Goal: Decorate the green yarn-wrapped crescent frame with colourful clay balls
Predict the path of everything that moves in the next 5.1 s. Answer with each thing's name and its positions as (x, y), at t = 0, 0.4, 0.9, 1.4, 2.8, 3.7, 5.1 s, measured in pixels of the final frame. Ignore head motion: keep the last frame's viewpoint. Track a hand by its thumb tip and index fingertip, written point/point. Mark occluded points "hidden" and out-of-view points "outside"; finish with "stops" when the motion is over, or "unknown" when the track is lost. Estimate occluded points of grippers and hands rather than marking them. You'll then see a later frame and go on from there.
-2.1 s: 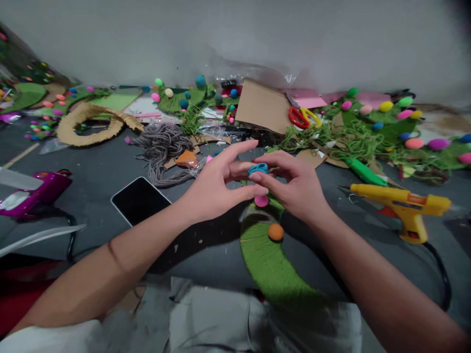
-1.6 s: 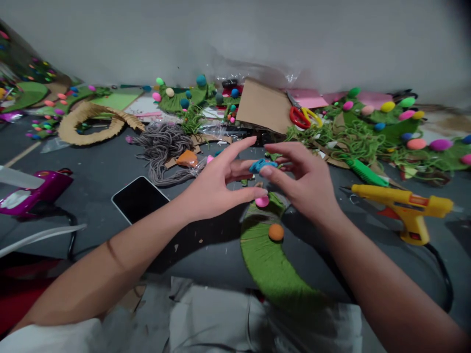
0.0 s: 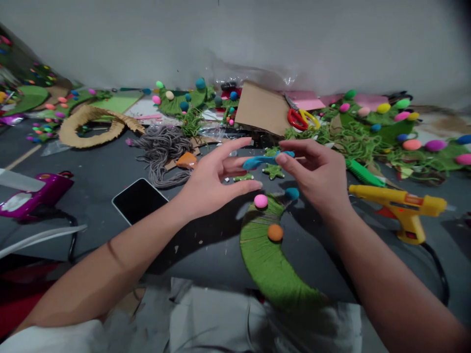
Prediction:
blue clay lump: (266, 160) (257, 174) (254, 175) (259, 174) (256, 174) (266, 159) (268, 164)
left hand: (264, 188)/(254, 142) (262, 185)/(257, 150) (264, 191)/(258, 146) (269, 203)/(262, 147) (265, 192)/(259, 150) (264, 186)/(255, 144) (265, 196)/(262, 142)
right hand: (272, 158)/(276, 149) (255, 172)/(258, 176) (248, 180)/(247, 172) (252, 183)/(255, 160) (249, 179)/(250, 167) (276, 156)/(278, 150) (264, 167)/(268, 145)

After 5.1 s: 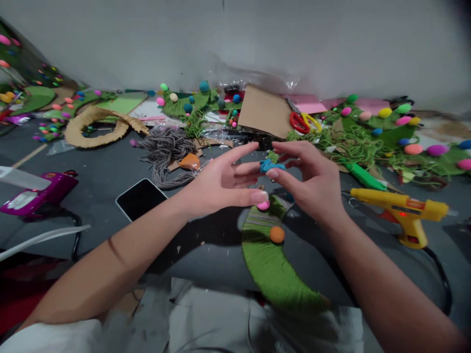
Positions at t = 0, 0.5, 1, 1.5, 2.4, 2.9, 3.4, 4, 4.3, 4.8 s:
blue clay lump: (271, 167) (286, 157) (286, 160) (296, 162) (273, 173) (264, 173) (259, 175) (254, 179) (259, 180) (311, 158)
left hand: (268, 198)/(265, 145) (236, 136)/(269, 152) (227, 137)/(262, 144) (210, 122)/(265, 145) (255, 165)/(267, 163) (240, 145)/(272, 162) (249, 154)/(267, 164) (238, 145)/(266, 169) (236, 143)/(268, 170) (237, 135)/(261, 148)
right hand: (267, 170)/(271, 148) (279, 157)/(273, 150) (273, 160)/(263, 154) (295, 158)/(276, 145) (262, 181)/(264, 164) (264, 174)/(273, 148) (262, 176)/(270, 150) (344, 230)/(275, 135) (261, 222)/(263, 146) (332, 129)/(300, 148)

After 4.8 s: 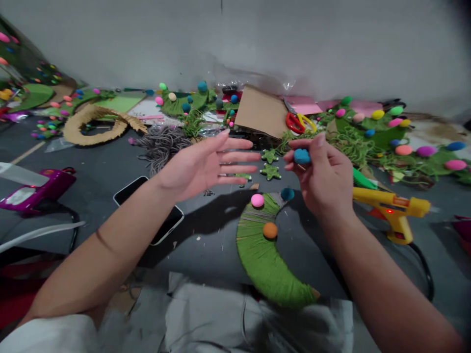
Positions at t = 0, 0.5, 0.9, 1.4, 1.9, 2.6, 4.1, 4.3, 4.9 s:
blue clay lump: (302, 157) (292, 161) (275, 172) (277, 183) (279, 184) (312, 167) (284, 186) (283, 187) (282, 192)
pink clay in clear plastic bag: (207, 159) (207, 159) (215, 168) (238, 173) (244, 173) (222, 157) hidden hidden hidden
blue clay in clear plastic bag: (222, 156) (222, 156) (222, 156) hidden hidden hidden (242, 171) (243, 176) (246, 181)
left hand: (232, 134)/(255, 147) (215, 156)/(220, 146) (212, 171)/(218, 160) (238, 180)/(243, 173) (248, 178)/(248, 175) (222, 162)/(223, 154) (244, 181)/(246, 171) (248, 188)/(250, 171) (253, 187)/(248, 172)
right hand: (320, 129)/(292, 147) (294, 138)/(279, 156) (272, 163)/(268, 163) (252, 182)/(247, 173) (249, 184)/(248, 174) (306, 142)/(302, 167) (258, 178)/(251, 175) (251, 185)/(249, 176) (250, 190)/(249, 181)

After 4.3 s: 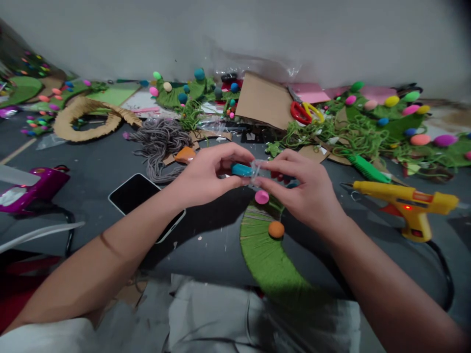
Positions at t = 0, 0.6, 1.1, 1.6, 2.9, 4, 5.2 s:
blue clay lump: (291, 183) (291, 188) (292, 188) (295, 171) (254, 166) (265, 171) (259, 174)
blue clay in clear plastic bag: (247, 172) (249, 177) (251, 176) (225, 156) hidden hidden hidden
left hand: (252, 185)/(254, 165) (258, 184)/(251, 167) (259, 179)/(250, 170) (224, 158)/(227, 151) (253, 175)/(256, 165) (266, 171)/(267, 166) (271, 188)/(269, 175)
right hand: (255, 181)/(253, 171) (254, 187)/(253, 177) (260, 181)/(260, 185) (284, 145)/(283, 161) (264, 180)/(257, 156) (264, 179)/(261, 174) (261, 179)/(252, 166)

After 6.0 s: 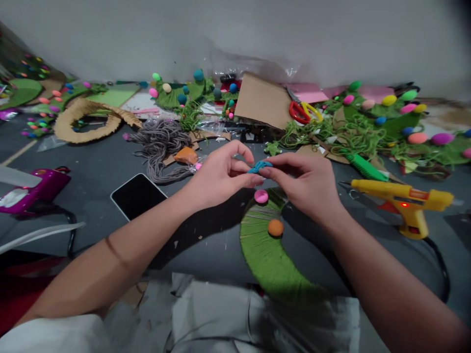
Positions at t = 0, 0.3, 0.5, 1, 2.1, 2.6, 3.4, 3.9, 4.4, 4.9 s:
blue clay lump: (259, 168) (269, 161) (258, 167) (258, 166) (268, 160) (309, 139) (258, 170) (259, 168) (271, 154) (310, 135)
left hand: (266, 179)/(251, 165) (266, 186)/(259, 156) (266, 182)/(256, 156) (265, 175)/(256, 153) (265, 181)/(264, 148) (221, 113)/(266, 143) (259, 164)/(252, 157) (267, 178)/(264, 158) (251, 138)/(260, 146) (227, 118)/(264, 145)
right hand: (262, 169)/(260, 168) (273, 159)/(278, 141) (254, 171)/(253, 171) (257, 170)/(258, 158) (267, 160)/(271, 142) (301, 132)/(290, 135) (265, 167)/(268, 169) (257, 175)/(252, 159) (275, 157)/(281, 130) (309, 128)/(289, 130)

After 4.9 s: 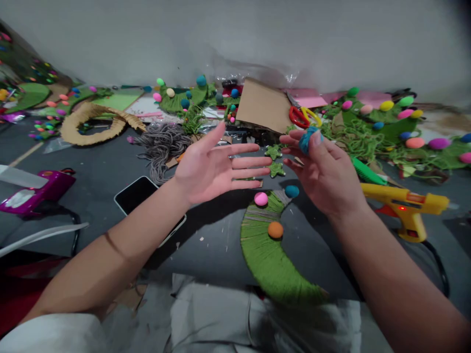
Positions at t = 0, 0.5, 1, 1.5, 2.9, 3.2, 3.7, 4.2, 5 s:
blue clay lump: (308, 139) (284, 159) (269, 179) (268, 158) (265, 168) (258, 173) (258, 173) (257, 174) (271, 162)
left hand: (229, 123)/(264, 148) (224, 120)/(265, 146) (269, 170)/(270, 165) (257, 171)/(261, 157) (261, 158)/(263, 144) (267, 184)/(262, 148) (267, 185)/(263, 147) (267, 189)/(263, 145) (265, 181)/(260, 145)
right hand: (307, 133)/(288, 135) (269, 171)/(261, 154) (263, 179)/(260, 143) (281, 159)/(281, 148) (271, 168)/(269, 148) (261, 176)/(255, 173) (259, 177)/(253, 171) (253, 178)/(251, 172) (284, 150)/(284, 151)

